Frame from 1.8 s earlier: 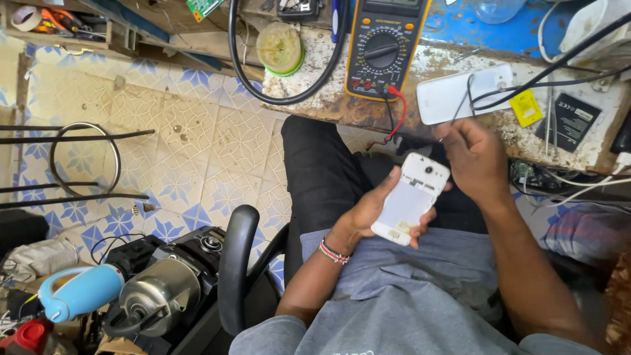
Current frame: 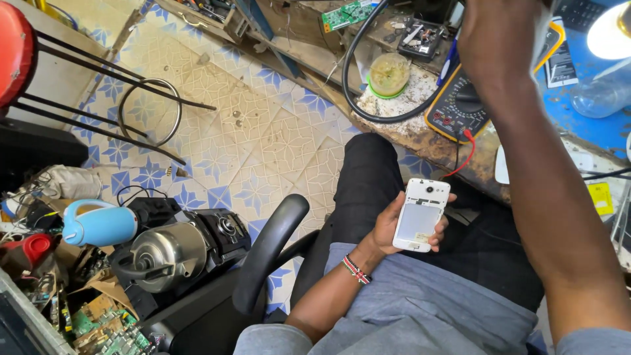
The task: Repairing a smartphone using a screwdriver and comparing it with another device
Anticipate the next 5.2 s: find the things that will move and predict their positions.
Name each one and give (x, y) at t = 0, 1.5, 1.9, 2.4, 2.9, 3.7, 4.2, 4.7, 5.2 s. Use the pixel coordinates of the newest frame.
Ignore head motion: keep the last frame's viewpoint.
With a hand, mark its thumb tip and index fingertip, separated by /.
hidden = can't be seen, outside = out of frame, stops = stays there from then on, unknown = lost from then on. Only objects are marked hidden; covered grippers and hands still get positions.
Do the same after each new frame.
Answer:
white smartphone with back cover off: (421, 215) (491, 230) (475, 234) (478, 234) (489, 236) (490, 224) (488, 225) (494, 230) (495, 230)
green-handled screwdriver: hidden (572, 249) (533, 254) (530, 255) (531, 253) (555, 239) (556, 242) (569, 247) (575, 246)
left hand: (401, 193)/(452, 199) (483, 192)/(537, 201) (455, 183)/(519, 203) (459, 185)/(518, 200) (482, 200)/(518, 197) (482, 179)/(517, 182) (479, 181)/(518, 189) (486, 183)/(529, 201) (490, 186)/(524, 198)

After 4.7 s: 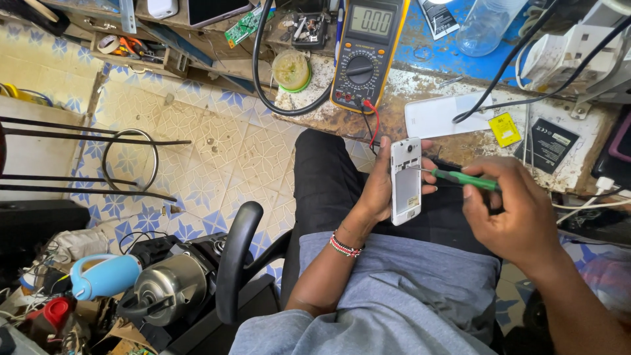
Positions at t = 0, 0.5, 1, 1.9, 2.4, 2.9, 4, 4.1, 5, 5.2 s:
green-handled screwdriver: (456, 177) (461, 176) (461, 172) (459, 175) (459, 173) (455, 175) (456, 173) (456, 172) (459, 175) (466, 159)
left hand: (385, 140)/(431, 146) (389, 142)/(431, 144) (380, 138)/(422, 141) (383, 139)/(425, 144) (385, 138)/(426, 144) (385, 137)/(425, 143) (385, 138)/(425, 143) (383, 138)/(424, 142) (377, 137)/(431, 142) (372, 134)/(425, 133)
right hand: (473, 188)/(471, 170) (491, 175)/(481, 169) (476, 180)/(479, 165) (483, 174)/(475, 167) (476, 177)/(475, 165) (484, 172)/(474, 165) (478, 175)/(472, 170) (470, 180)/(471, 165) (472, 178)/(471, 172) (484, 167)/(483, 163)

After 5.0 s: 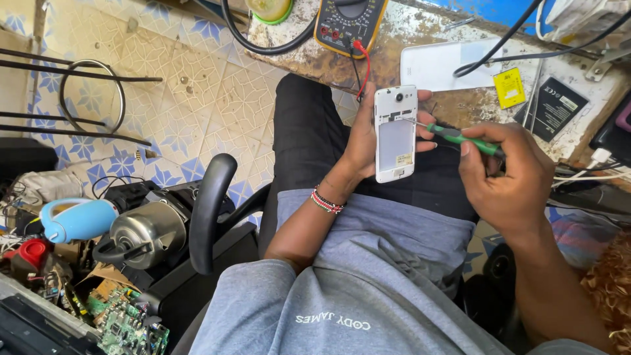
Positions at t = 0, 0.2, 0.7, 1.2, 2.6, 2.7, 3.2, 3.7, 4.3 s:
white smartphone with back cover off: (395, 133) (392, 130) (399, 119) (400, 120) (394, 129) stops
green-handled screwdriver: (456, 137) (468, 119) (479, 105) (488, 108) (471, 130) (469, 130) (462, 132) (462, 134) (474, 128)
left hand: (369, 85)/(430, 95) (364, 81)/(425, 84) (366, 66)/(441, 71) (366, 68)/(435, 65) (358, 79)/(432, 85) (358, 79)/(432, 84) (362, 79)/(436, 87) stops
right hand: (471, 142)/(471, 135) (487, 130)/(486, 125) (489, 119)/(489, 105) (499, 117)/(497, 103) (478, 132)/(487, 119) (477, 132)/(487, 121) (474, 134)/(480, 121) (471, 136)/(478, 124) (480, 132)/(483, 125)

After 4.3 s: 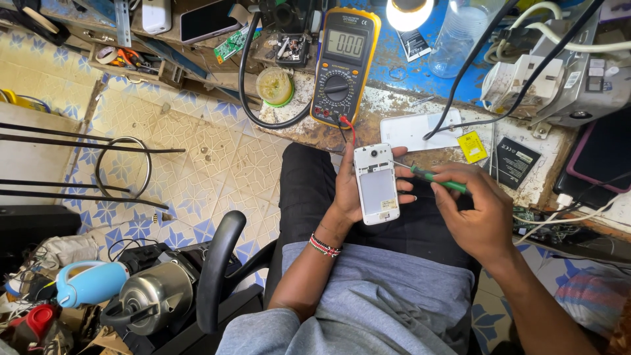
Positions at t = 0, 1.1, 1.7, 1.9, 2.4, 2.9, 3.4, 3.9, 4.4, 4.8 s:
left hand: (347, 145)/(406, 149) (345, 144)/(404, 149) (342, 144)/(401, 149) (342, 144)/(401, 149) (342, 144)/(400, 149) (342, 144)/(400, 149) (341, 145)/(399, 149) (335, 145)/(397, 146) (332, 145)/(398, 147) (349, 160)/(403, 155)
right hand: (437, 180)/(437, 174) (436, 182)/(436, 175) (431, 189)/(437, 180) (436, 186)/(439, 181) (427, 188)/(431, 174) (427, 190)/(435, 179) (427, 188)/(425, 172) (434, 188)/(440, 175) (434, 192)/(440, 182) (438, 191)/(448, 193)

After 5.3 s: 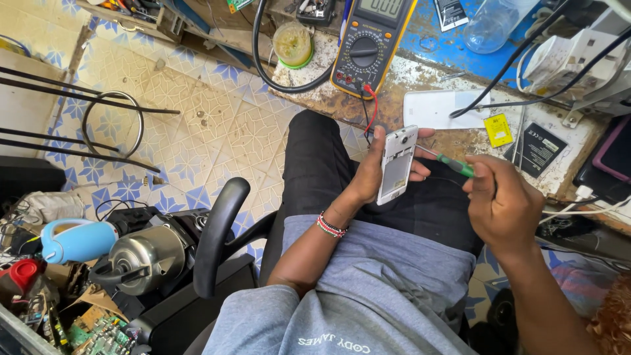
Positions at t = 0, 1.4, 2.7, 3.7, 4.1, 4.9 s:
white smartphone with back cover off: (397, 165) (397, 164) (399, 148) (396, 168) (398, 168) (400, 173)
green-handled screwdriver: (454, 165) (456, 163) (461, 143) (464, 167) stops
left hand: (376, 129)/(430, 132) (376, 127)/(429, 131) (371, 103)/(434, 111) (371, 119)/(440, 137) (380, 133)/(436, 133) (398, 138)/(438, 139)
right hand: (476, 169)/(470, 159) (474, 172)/(476, 160) (472, 155)/(471, 143) (467, 172)/(481, 169) (470, 171)/(483, 169) (476, 164)/(480, 169)

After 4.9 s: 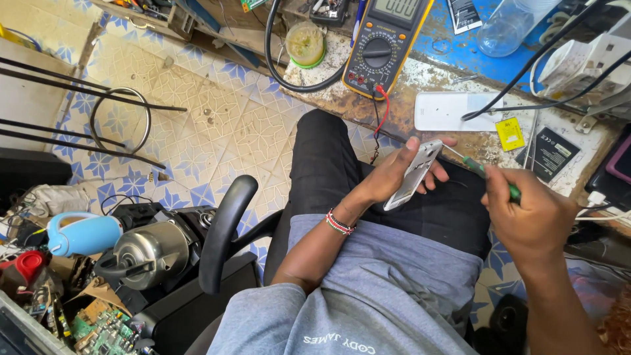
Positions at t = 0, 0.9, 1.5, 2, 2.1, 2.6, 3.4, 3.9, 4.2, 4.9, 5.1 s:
green-handled screwdriver: (478, 169) (481, 161) (482, 161) (480, 161) (476, 158) (477, 160) (479, 147) (459, 156) (451, 164) (467, 183) (464, 179)
left hand: (414, 139)/(452, 142) (403, 135)/(448, 134) (408, 134)/(450, 137) (407, 133)/(448, 137) (407, 133)/(447, 135) (405, 131)/(446, 135) (394, 115)/(445, 114) (397, 115)/(449, 119) (403, 125)/(454, 130) (418, 141)/(448, 143) (416, 139)/(447, 142)
right hand: (491, 168)/(495, 173) (500, 168)/(502, 154) (502, 170)/(500, 157) (496, 176)/(498, 158) (498, 171)/(497, 156) (487, 169)/(496, 157) (487, 156)/(487, 147) (475, 171)/(476, 156) (467, 177)/(466, 167) (467, 185)/(483, 183) (467, 184)/(474, 178)

